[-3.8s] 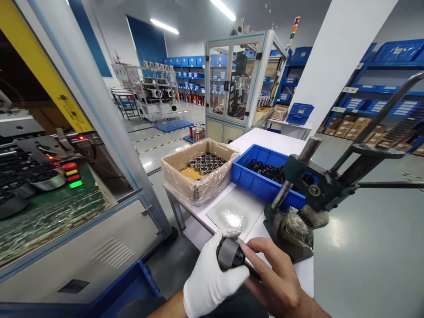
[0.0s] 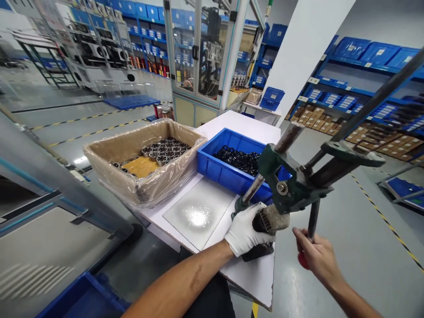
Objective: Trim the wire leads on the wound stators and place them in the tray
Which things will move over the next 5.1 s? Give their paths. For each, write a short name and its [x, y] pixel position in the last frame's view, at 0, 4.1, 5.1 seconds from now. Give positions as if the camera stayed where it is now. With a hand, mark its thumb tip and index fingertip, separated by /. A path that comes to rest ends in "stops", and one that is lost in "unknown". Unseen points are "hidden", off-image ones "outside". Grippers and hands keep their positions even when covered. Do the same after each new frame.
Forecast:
steel stator core: hidden [109, 302] outside
black plastic end cap: hidden [243, 288] outside
press lever with red knob: [313, 223] hidden [413, 198]
left hand: [278, 240]/[269, 206] [58, 317]/[137, 253] outside/[154, 268]
right hand: [293, 226]/[306, 250] [235, 299]/[240, 260] outside

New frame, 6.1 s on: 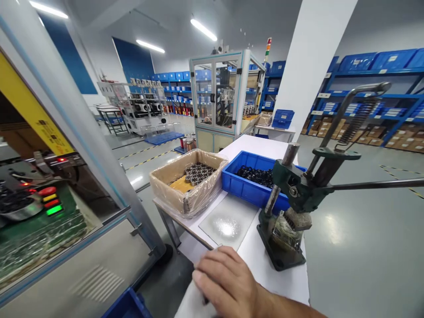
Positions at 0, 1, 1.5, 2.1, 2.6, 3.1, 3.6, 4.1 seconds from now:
steel stator core: [218, 249] [231, 230] [212, 242] [209, 245] [212, 264] [214, 266] [216, 274] hidden
black plastic end cap: [221, 249] [231, 227] [204, 244] hidden hidden hidden hidden hidden
black plastic end cap: hidden hidden hidden [301, 241] [225, 266] [225, 270] hidden hidden

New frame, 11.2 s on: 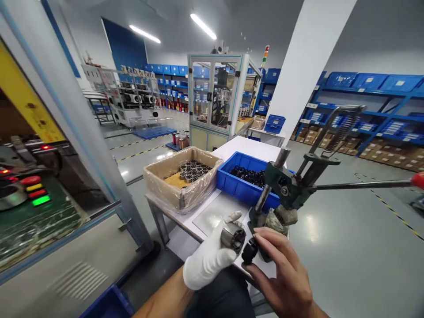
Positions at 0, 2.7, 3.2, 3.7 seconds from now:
steel stator core: [233, 237] [219, 211] [224, 230] [218, 243]
black plastic end cap: [250, 251] [220, 210] [224, 228] [211, 240]
left hand: [235, 248]/[243, 213] [228, 214]/[222, 208] [228, 239]/[230, 217] [214, 256]/[226, 234]

